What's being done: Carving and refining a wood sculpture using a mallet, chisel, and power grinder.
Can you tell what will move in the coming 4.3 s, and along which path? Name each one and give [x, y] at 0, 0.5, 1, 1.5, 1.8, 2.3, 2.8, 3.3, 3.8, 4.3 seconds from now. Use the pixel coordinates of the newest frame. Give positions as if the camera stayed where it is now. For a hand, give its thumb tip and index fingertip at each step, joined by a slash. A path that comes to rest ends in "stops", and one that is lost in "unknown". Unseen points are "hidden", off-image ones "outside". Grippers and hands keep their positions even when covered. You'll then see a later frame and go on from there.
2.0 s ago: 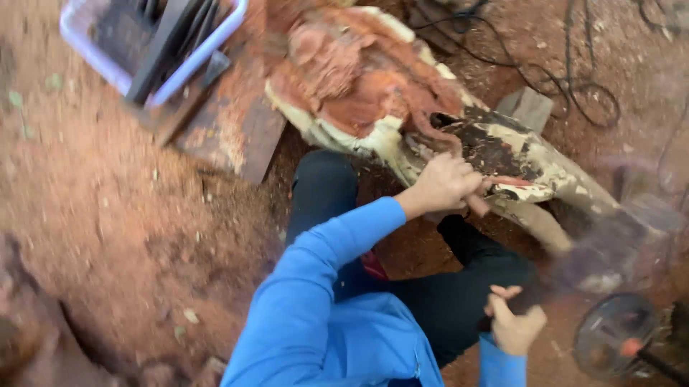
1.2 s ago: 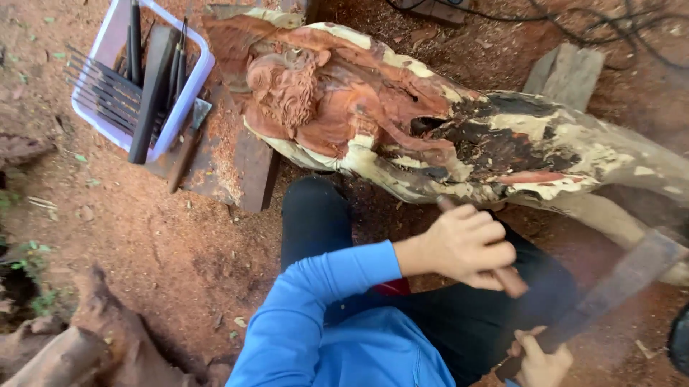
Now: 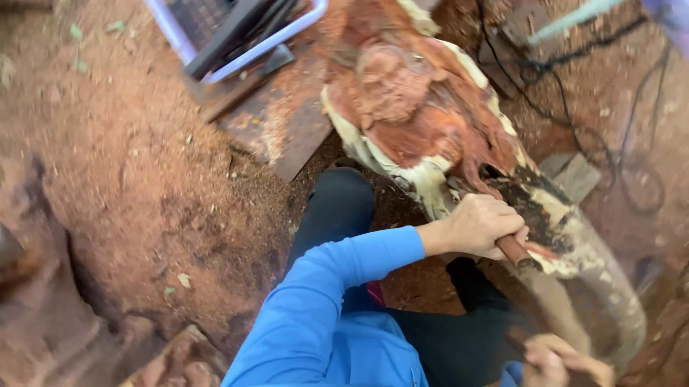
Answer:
wooden-handled gouge chisel: [493, 229] [487, 240] [530, 284] [511, 262] [509, 254] [500, 244] [486, 236] [502, 238] [430, 156] [320, 218]
long dark wooden mallet: [565, 363] [552, 288] [574, 369] [545, 356] [514, 309] [538, 320] [535, 343] [547, 319] [514, 300] [501, 288]
left hand: [518, 242]/[514, 237] [513, 251]/[500, 246] [557, 304]/[543, 292] [552, 305]/[543, 283] [537, 269]/[539, 264] [524, 256]/[526, 249] [504, 254]/[510, 241] [514, 244]/[515, 235] [433, 141]/[436, 129] [333, 208]/[344, 212]
right hand: [550, 350]/[557, 350] [509, 331]/[518, 324] [494, 378]/[500, 378] [474, 363]/[480, 361] [455, 331]/[463, 333] [478, 338]/[485, 334] [487, 340]/[492, 342] [478, 334]/[485, 335] [463, 320]/[470, 318] [461, 311]/[475, 295]

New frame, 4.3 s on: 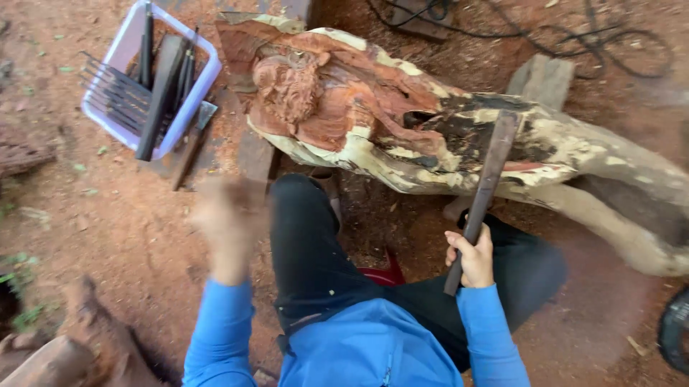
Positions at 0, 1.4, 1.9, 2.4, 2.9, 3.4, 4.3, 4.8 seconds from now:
wooden-handled gouge chisel: [239, 196] [490, 182] [494, 171] [489, 162] [506, 209] [401, 209] [450, 229] [434, 212]
long dark wooden mallet: [482, 200] [543, 242] [578, 231] [610, 272] [629, 279] [580, 308] [554, 353] [442, 289]
left hand: [250, 185]/[254, 182] [511, 186]/[510, 179] [517, 183]/[515, 166] [514, 177]/[509, 160] [526, 220]/[528, 210] [418, 221]/[420, 203] [480, 253]/[459, 237] [462, 235]/[441, 226]
right hand: [454, 238]/[465, 218] [504, 280]/[513, 274] [522, 276]/[530, 275] [521, 271]/[531, 273] [544, 296]/[557, 297] [539, 331]/[544, 330] [475, 315]/[483, 317] [482, 289]/[490, 279]

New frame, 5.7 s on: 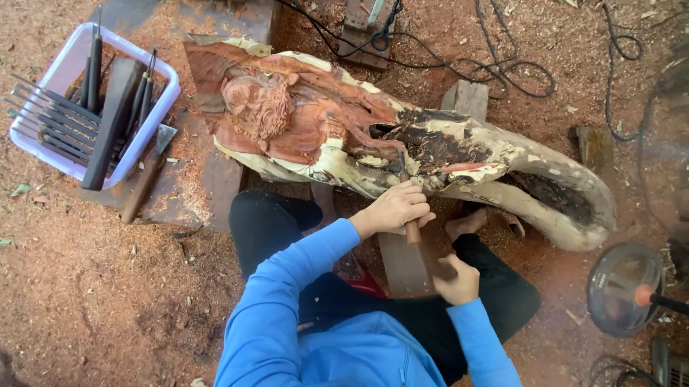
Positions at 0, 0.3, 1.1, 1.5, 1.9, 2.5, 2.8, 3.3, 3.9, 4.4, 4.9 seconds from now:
wooden-handled gouge chisel: [408, 200] [410, 200] [427, 196] [426, 198] [426, 194] [437, 184] [437, 179] [215, 143] [149, 192] [161, 186] [148, 185]
long dark wooden mallet: [420, 264] [429, 264] [507, 254] [562, 295] [524, 292] [528, 292] [530, 259] [482, 245] [379, 252] [273, 250] [193, 199]
left hand: [435, 214]/[414, 214] [435, 215]/[418, 216] [452, 203]/[442, 205] [453, 199]/[439, 201] [452, 196]/[440, 198] [451, 191]/[452, 185] [453, 188]/[453, 184] [248, 148]/[237, 131] [138, 214]/[136, 219] [165, 210]/[151, 216] [179, 190]/[182, 183]
right hand: [431, 267]/[441, 269] [437, 270]/[444, 271] [455, 271]/[460, 275] [470, 280]/[480, 281] [452, 275]/[460, 273] [455, 269]/[461, 269] [456, 266]/[462, 268] [463, 295]/[467, 296] [389, 297]/[386, 283] [295, 286]/[279, 244] [187, 234]/[204, 204]

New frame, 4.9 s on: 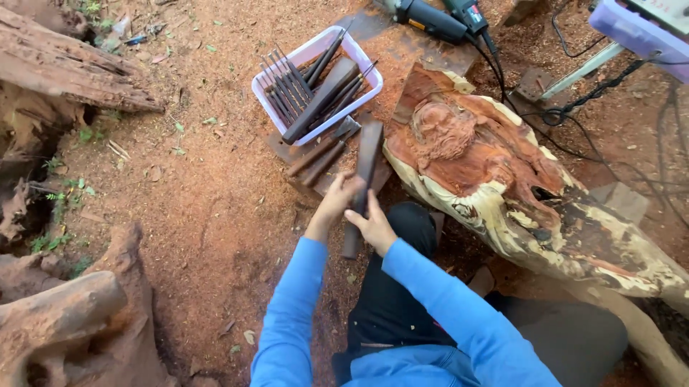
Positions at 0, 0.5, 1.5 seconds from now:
long dark wooden mallet: [362, 188] [364, 157] [369, 147]
left hand: [356, 176]/[355, 171] [363, 170]/[368, 156] [369, 163]/[362, 147]
right hand: [349, 213]/[367, 196] [521, 308]/[526, 292] [582, 340]/[623, 335]

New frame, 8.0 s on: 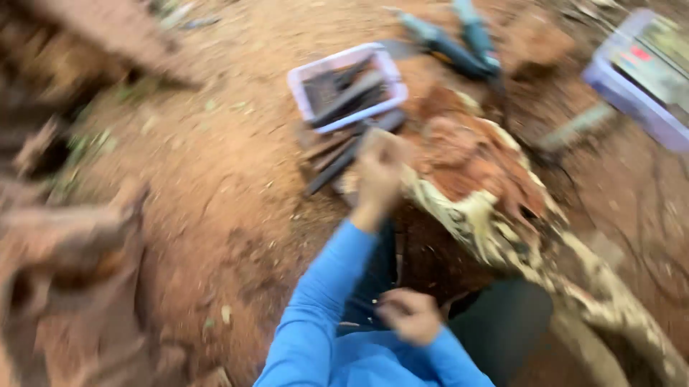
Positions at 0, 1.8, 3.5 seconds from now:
left hand: [391, 147]/[388, 161] [454, 253]/[461, 258] [476, 307]/[462, 305]
right hand: [383, 311]/[382, 299] [450, 281]/[454, 272] [468, 320]/[465, 315]

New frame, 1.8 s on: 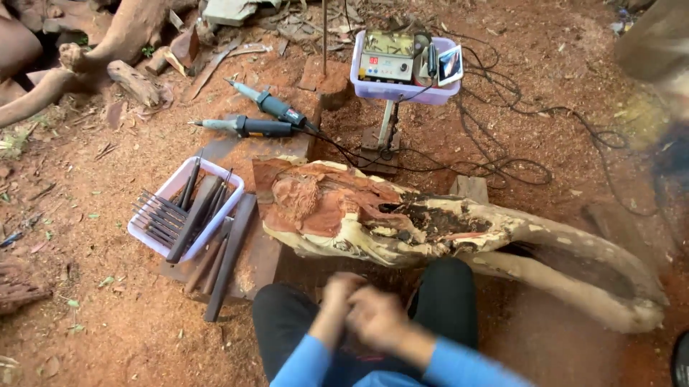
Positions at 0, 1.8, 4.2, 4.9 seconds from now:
left hand: [354, 282]/[362, 281] [393, 314]/[385, 320] [360, 384]/outside outside
right hand: [354, 315]/[351, 305] [401, 327]/[395, 325] [390, 329]/[390, 329] [389, 322]/[389, 320]

